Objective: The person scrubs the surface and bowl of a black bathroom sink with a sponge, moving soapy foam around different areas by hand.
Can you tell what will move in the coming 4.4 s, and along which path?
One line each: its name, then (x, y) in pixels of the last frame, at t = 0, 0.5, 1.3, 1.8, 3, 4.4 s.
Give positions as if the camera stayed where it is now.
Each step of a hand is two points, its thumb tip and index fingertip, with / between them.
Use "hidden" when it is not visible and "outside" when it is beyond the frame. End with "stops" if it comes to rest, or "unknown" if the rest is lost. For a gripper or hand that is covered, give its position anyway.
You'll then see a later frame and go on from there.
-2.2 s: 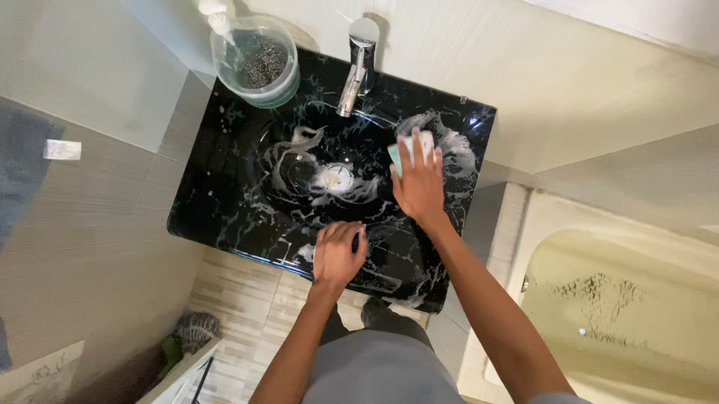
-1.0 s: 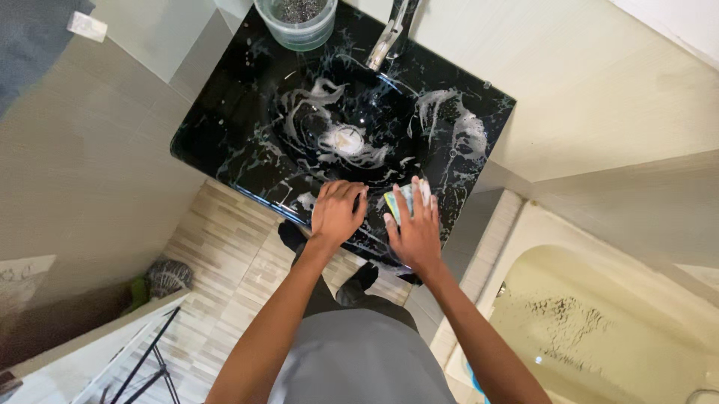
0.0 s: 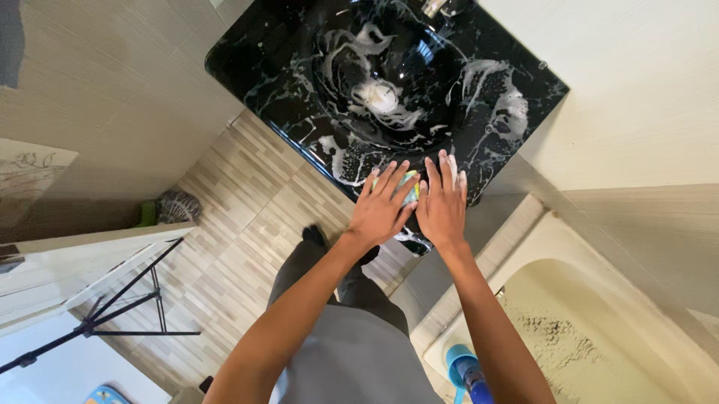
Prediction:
yellow and green sponge: (399, 187) (390, 204) (394, 227) (384, 214) (361, 219) (331, 173)
left hand: (412, 205)/(414, 175) (404, 220)/(403, 192) (409, 243)/(407, 217) (399, 228)/(398, 204) (377, 223)/(350, 209) (344, 183)/(342, 159)
right hand: (422, 183)/(429, 159) (410, 194)/(424, 166) (414, 168)/(413, 143) (419, 169)/(422, 145) (405, 175)/(414, 148) (389, 177)/(395, 153)

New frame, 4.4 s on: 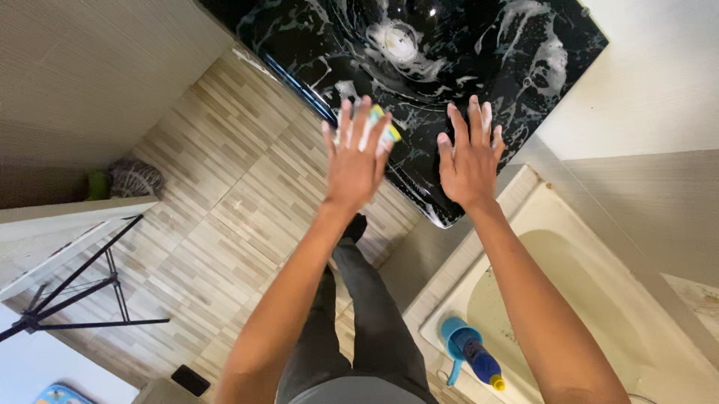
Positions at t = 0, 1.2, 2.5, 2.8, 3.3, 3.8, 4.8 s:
yellow and green sponge: (372, 129) (399, 167) (370, 92) (371, 107) (356, 77) (360, 93) (331, 41)
left hand: (387, 143)/(386, 112) (412, 182)/(404, 158) (376, 112)/(383, 77) (376, 127)/(389, 103) (361, 95)/(370, 65) (361, 112)/(376, 90) (332, 61)/(346, 35)
right hand: (443, 137)/(452, 108) (442, 155)/(451, 126) (394, 139)/(423, 110) (402, 132)/(419, 100) (407, 133)/(424, 110) (407, 133)/(427, 111) (366, 115)/(394, 85)

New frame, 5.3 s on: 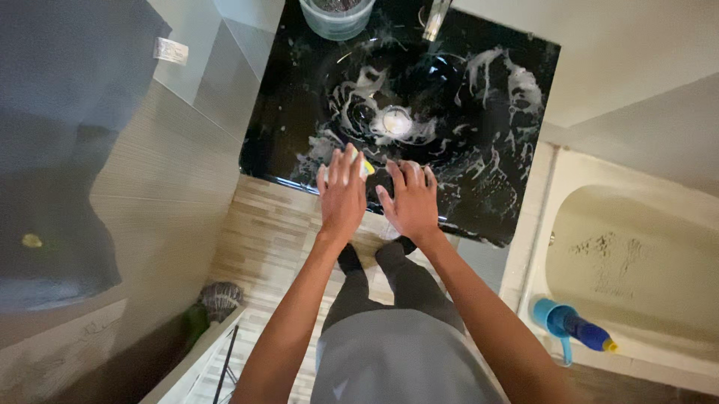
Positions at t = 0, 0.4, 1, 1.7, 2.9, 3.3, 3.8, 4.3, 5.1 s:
yellow and green sponge: (356, 168) (320, 163) (349, 169) (314, 140) (367, 98) (375, 83) (365, 121) (410, 101) (402, 100)
left hand: (361, 179)/(359, 154) (326, 179)/(326, 153) (356, 182)/(349, 157) (323, 154)/(312, 131) (345, 143)/(350, 132) (342, 143)/(348, 131) (344, 141)/(348, 132) (350, 136)/(354, 129) (352, 140)/(356, 132)
right hand: (380, 190)/(391, 162) (375, 196)/(387, 164) (368, 206)/(379, 161) (367, 210)/(377, 146) (370, 111)/(387, 76) (383, 98)/(380, 77) (370, 133)/(369, 125) (411, 109)/(412, 101) (413, 105)/(407, 97)

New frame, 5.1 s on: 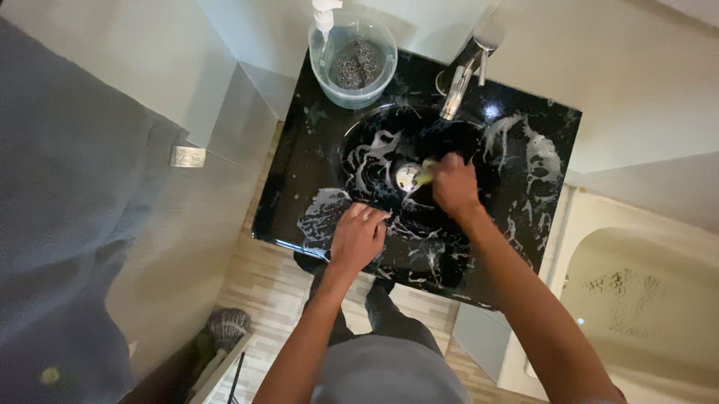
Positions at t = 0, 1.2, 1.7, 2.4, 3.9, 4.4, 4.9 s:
yellow and green sponge: (427, 173) (331, 165) (308, 225) (318, 212) (265, 168) (286, 184) (299, 153)
left hand: (382, 222)/(386, 214) (320, 216)/(325, 212) (281, 209)/(279, 197) (280, 210)/(279, 193) (269, 197)/(262, 185) (269, 195)/(264, 182) (275, 196)/(269, 184)
right hand: (438, 179)/(432, 169) (325, 180)/(333, 151) (305, 235)/(294, 216) (325, 230)/(304, 205) (277, 187)/(257, 171) (287, 202)/(278, 180) (302, 169)/(289, 148)

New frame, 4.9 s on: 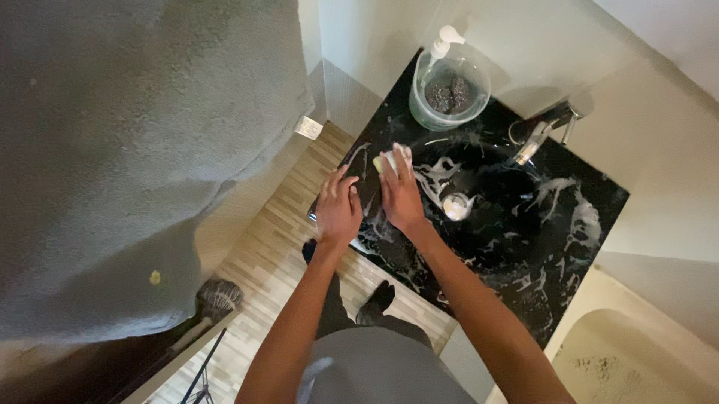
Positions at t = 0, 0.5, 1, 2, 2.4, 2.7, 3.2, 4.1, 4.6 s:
yellow and green sponge: (390, 162) (404, 216) (407, 192) (402, 207) (414, 243) (450, 266) (486, 307) (468, 285) (538, 260)
left hand: (354, 190)/(353, 178) (350, 190)/(353, 180) (354, 191)/(358, 184) (356, 194)/(361, 185) (379, 209)/(381, 197) (420, 245)/(419, 237) (440, 262)/(436, 248) (443, 263)/(438, 252) (443, 267)/(442, 253)
right hand: (385, 177)/(383, 154) (389, 230)/(403, 201) (397, 209)/(413, 187) (402, 216)/(408, 205) (405, 263)/(405, 235) (442, 279)/(449, 256) (470, 313)/(489, 298) (456, 301)/(466, 279) (520, 268)/(539, 252)

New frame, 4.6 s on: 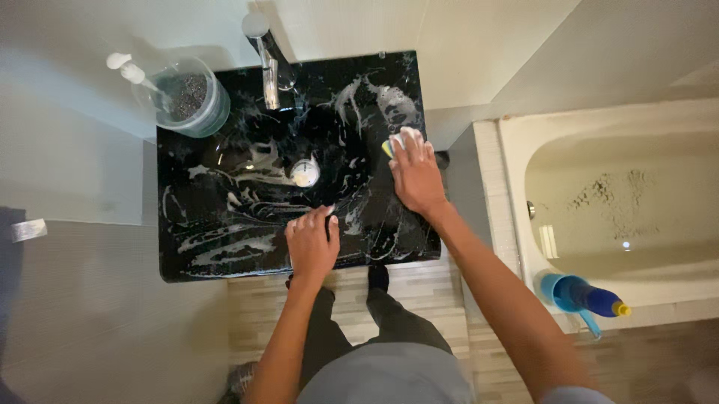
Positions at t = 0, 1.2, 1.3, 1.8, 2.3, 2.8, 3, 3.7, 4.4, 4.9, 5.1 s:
yellow and green sponge: (400, 145) (397, 184) (406, 196) (425, 203) (421, 152) (422, 196) (417, 166) (418, 235) (415, 250) (424, 248) (424, 240)
left hand: (333, 219)/(327, 209) (347, 211)/(337, 196) (363, 209)/(350, 189) (395, 206)/(388, 181) (396, 204)/(391, 180) (395, 203)/(390, 180) (394, 206)/(390, 182) (395, 215)/(390, 192) (403, 220)/(403, 197) (413, 211)/(412, 196) (412, 213)/(411, 196)
right hand: (393, 164)/(395, 138) (394, 201)/(396, 176) (400, 212)/(404, 188) (419, 215)/(431, 193) (419, 160)/(426, 142) (413, 210)/(430, 186) (408, 184)/(425, 157) (412, 253)/(420, 230) (409, 262)/(419, 240) (427, 255)/(425, 241) (426, 253)/(427, 234)

